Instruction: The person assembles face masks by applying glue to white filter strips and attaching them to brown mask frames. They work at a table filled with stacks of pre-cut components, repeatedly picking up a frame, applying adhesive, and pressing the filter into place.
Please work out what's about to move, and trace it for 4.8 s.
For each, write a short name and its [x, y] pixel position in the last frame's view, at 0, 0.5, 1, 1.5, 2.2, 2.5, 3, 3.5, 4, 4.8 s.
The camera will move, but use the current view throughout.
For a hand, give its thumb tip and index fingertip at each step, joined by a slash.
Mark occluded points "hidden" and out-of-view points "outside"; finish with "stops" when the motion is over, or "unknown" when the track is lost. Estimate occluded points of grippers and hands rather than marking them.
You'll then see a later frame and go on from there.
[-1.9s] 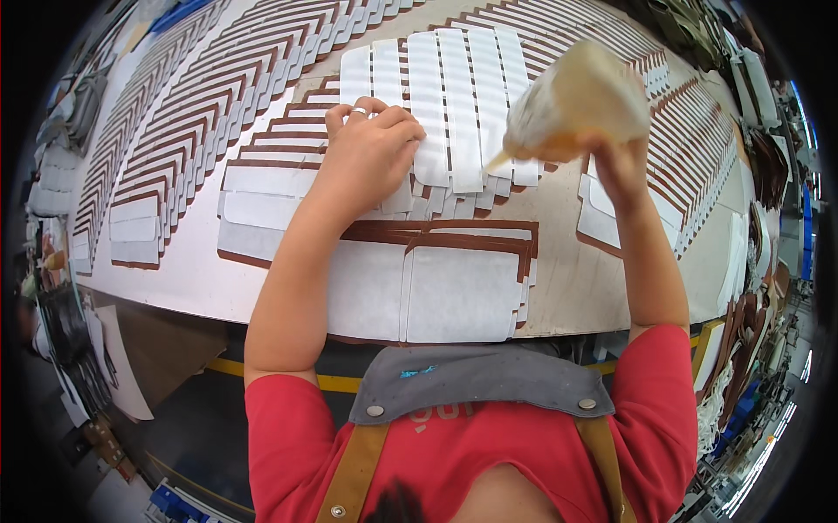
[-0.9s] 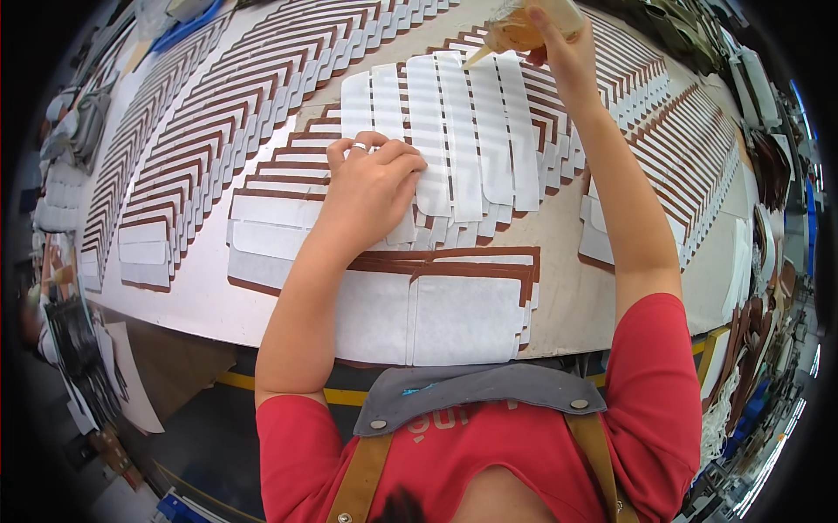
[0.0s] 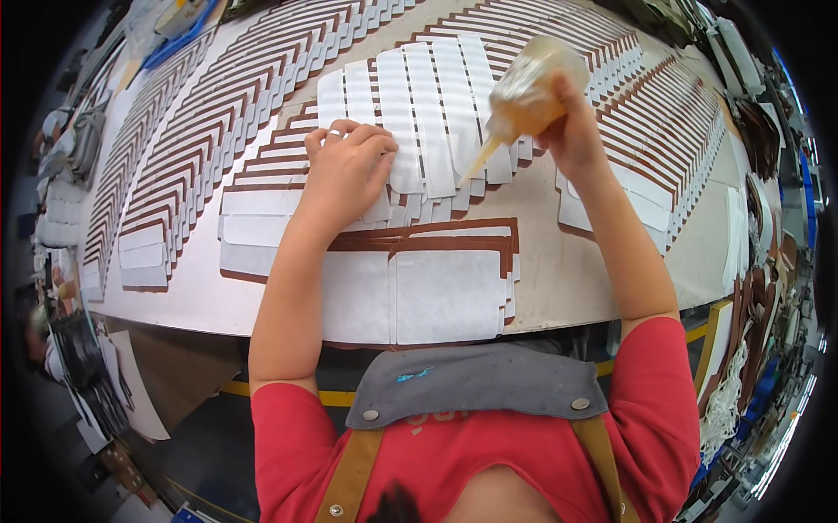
glue squeeze bottle: [534, 92] outside [520, 14] [541, 77] outside [527, 7] [551, 79] [579, 126] outside [558, 38]
left hand: [385, 159]/[388, 153] [454, 191]/[461, 174] [453, 191]/[457, 179] stops
right hand: [555, 70]/[530, 77] outside [524, 4]/[522, 8] [542, 67]/[542, 65] outside outside/[528, 1] [551, 74]/[551, 63] [560, 168]/[585, 85] outside [560, 29]/[564, 30]

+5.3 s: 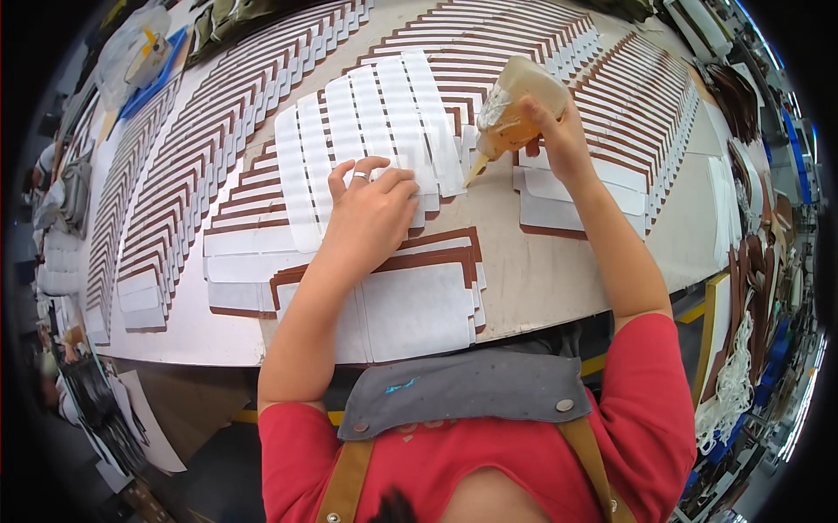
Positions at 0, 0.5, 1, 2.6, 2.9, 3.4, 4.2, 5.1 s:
glue squeeze bottle: [520, 109] [739, 128] [731, 202] [728, 213] stops
white slotted strip: [424, 122] [424, 122] [418, 125] [379, 297] stops
left hand: [407, 202]/[411, 192] [389, 193]/[390, 174] [400, 193]/[400, 180] [295, 332]/[289, 328] [301, 333]/[300, 317] [300, 330]/[301, 307] [299, 329]/[297, 306] [344, 324]/[343, 305]
right hand: [525, 96]/[526, 87] [738, 140]/[755, 124] [708, 199]/[710, 191] [478, 296]/[495, 254] [469, 311]/[474, 278] [463, 311]/[453, 290] [469, 306]/[460, 279] [411, 272]/[407, 272]

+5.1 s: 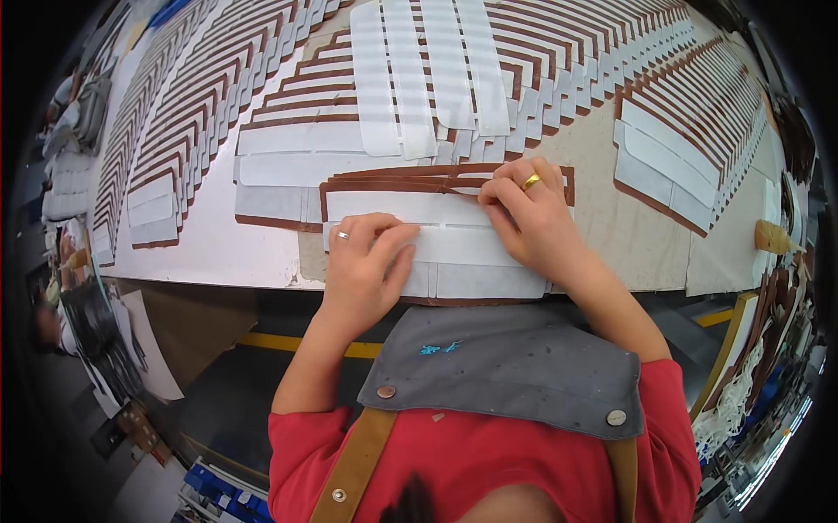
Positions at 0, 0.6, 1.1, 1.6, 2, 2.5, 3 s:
white slotted strip: [443, 228] [458, 218] [634, 186] [626, 178] [637, 157] [640, 158] [645, 152]
brown-edged panel: [440, 248] [462, 234] [636, 201] [629, 194] [637, 176] [636, 178] [641, 171]
left hand: [401, 248]/[407, 226] [347, 190]/[325, 140] [579, 145]/[577, 107] [579, 137]/[572, 102] [596, 124]/[586, 84] [597, 127]/[598, 110] [480, 108]/[480, 101]
right hand: [493, 202]/[492, 200] [574, 233]/[575, 206] [705, 218]/[713, 200] [700, 210]/[707, 193] [701, 182]/[711, 172] [700, 186]/[707, 177] [716, 194]/[715, 182]

